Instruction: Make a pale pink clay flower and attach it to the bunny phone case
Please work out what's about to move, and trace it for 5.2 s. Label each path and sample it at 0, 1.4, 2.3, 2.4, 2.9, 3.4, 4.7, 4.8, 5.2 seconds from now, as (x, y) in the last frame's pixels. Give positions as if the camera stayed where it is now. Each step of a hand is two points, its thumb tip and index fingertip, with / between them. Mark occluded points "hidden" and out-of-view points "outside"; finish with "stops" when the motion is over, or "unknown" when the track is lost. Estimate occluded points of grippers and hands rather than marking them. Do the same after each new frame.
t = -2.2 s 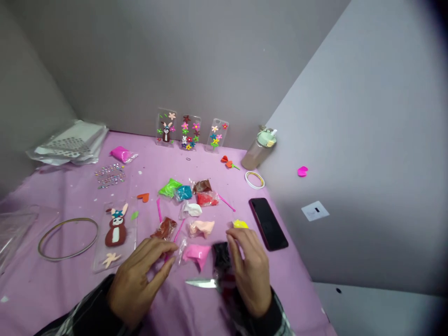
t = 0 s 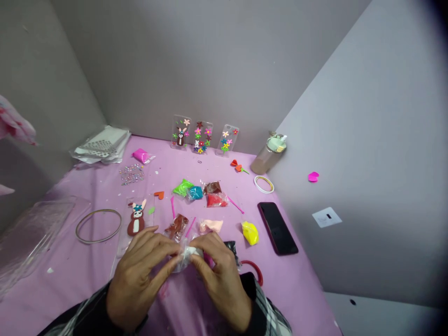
small bag of white clay: (188, 256) (197, 281) hidden hidden hidden hidden hidden hidden hidden
left hand: (178, 253)/(184, 256) (169, 273)/(172, 266) (116, 242)/(115, 240) (115, 241)/(113, 242) (125, 248)/(127, 248) (126, 247)/(132, 244) (130, 250)/(132, 246) (129, 250)/(132, 246) (124, 250)/(126, 245)
right hand: (191, 252)/(186, 254) (176, 272)/(169, 274) (172, 256)/(163, 260) (169, 254)/(160, 257) (166, 248)/(156, 251) stops

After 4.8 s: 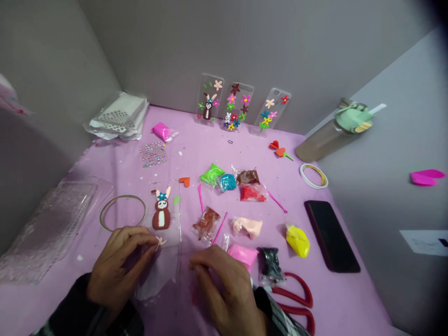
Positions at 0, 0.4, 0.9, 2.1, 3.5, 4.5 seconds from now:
pale pink clay flower: (160, 243) (158, 242) (158, 242) (206, 249) (208, 255) (206, 260)
left hand: (155, 247)/(158, 241) (149, 247)/(151, 241) (151, 247)/(152, 241) (200, 246)/(199, 246) (208, 252)/(205, 251) (204, 250)/(204, 253)
right hand: (198, 266)/(187, 266) (200, 267)/(188, 269) (200, 269)/(188, 270) (209, 255)/(209, 256) (211, 257)/(208, 258) (210, 259)/(209, 265)

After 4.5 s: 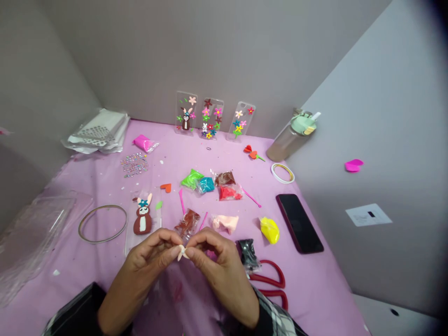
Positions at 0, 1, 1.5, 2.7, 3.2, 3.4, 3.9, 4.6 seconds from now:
left hand: (180, 244)/(181, 247) (180, 243)/(179, 243) (175, 242)/(175, 240) (176, 247)/(179, 247) (176, 247)/(178, 250) stops
right hand: (185, 250)/(184, 255) (185, 247)/(186, 259) (180, 256)/(185, 241) (179, 255)/(184, 239) (178, 255)/(183, 241) (179, 256)/(183, 241) (181, 253)/(185, 239) (185, 249)/(185, 250)

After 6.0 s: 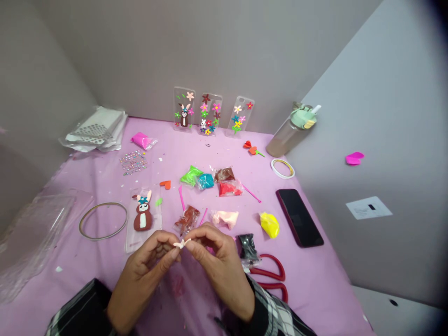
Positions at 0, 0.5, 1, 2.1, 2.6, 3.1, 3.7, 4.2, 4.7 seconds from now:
pale pink clay flower: (181, 244) (182, 242) (182, 244) (182, 248) (182, 249) (181, 247) (183, 246) (133, 272) (137, 263)
left hand: (178, 247)/(179, 247) (172, 241)/(174, 241) (176, 245)/(177, 250) (177, 246)/(177, 249) (177, 248)/(178, 248) (177, 247)/(178, 250) (154, 249)/(157, 252) unknown
right hand: (185, 243)/(183, 245) (184, 244)/(184, 248) (186, 242)/(184, 242) (185, 246)/(184, 243) (187, 244)/(186, 240) (186, 243)/(184, 241) (188, 242)/(187, 237) (137, 269)/(134, 269) (141, 260)/(138, 262)

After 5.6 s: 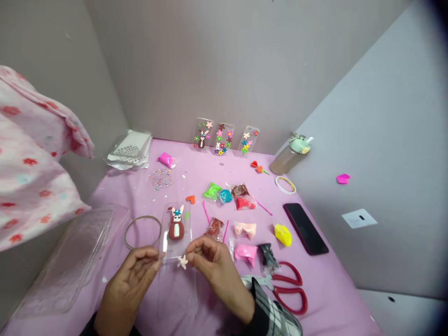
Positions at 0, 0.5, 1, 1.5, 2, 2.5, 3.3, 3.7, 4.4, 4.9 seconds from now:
pale pink clay flower: (183, 261) (210, 280) (182, 237) stops
clear phone case with large clay bunny: (176, 232) (174, 253) (171, 278) stops
right hand: (182, 257)/(184, 257) (211, 272)/(212, 271) (186, 234)/(185, 235) (182, 228)/(182, 230) (183, 229)/(182, 231) (187, 233)/(183, 235) (191, 231)/(185, 233) (189, 231)/(182, 233) (185, 235)/(183, 237) (185, 235)/(184, 239)

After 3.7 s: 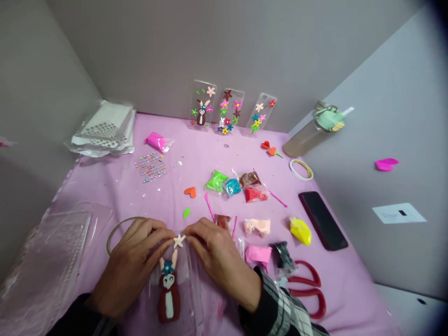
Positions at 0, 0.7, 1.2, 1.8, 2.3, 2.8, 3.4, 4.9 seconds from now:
pink plastic sculpting tool: (209, 205) (209, 205) (209, 205) (209, 205) (209, 205) (209, 205) (209, 205) (196, 253)
left hand: (171, 241)/(176, 242) (172, 240)/(175, 241) (172, 241)/(175, 242) (173, 240)/(176, 240) (172, 239)/(176, 241) (173, 244)/(176, 240) (171, 244)/(174, 238) (164, 248)/(169, 253)
right hand: (189, 236)/(180, 239) (184, 241)/(181, 243) (183, 241)/(183, 245) (184, 243)/(184, 246) (184, 242)/(185, 246) (230, 233)/(224, 235) (257, 255)/(254, 263) (182, 257)/(183, 262)

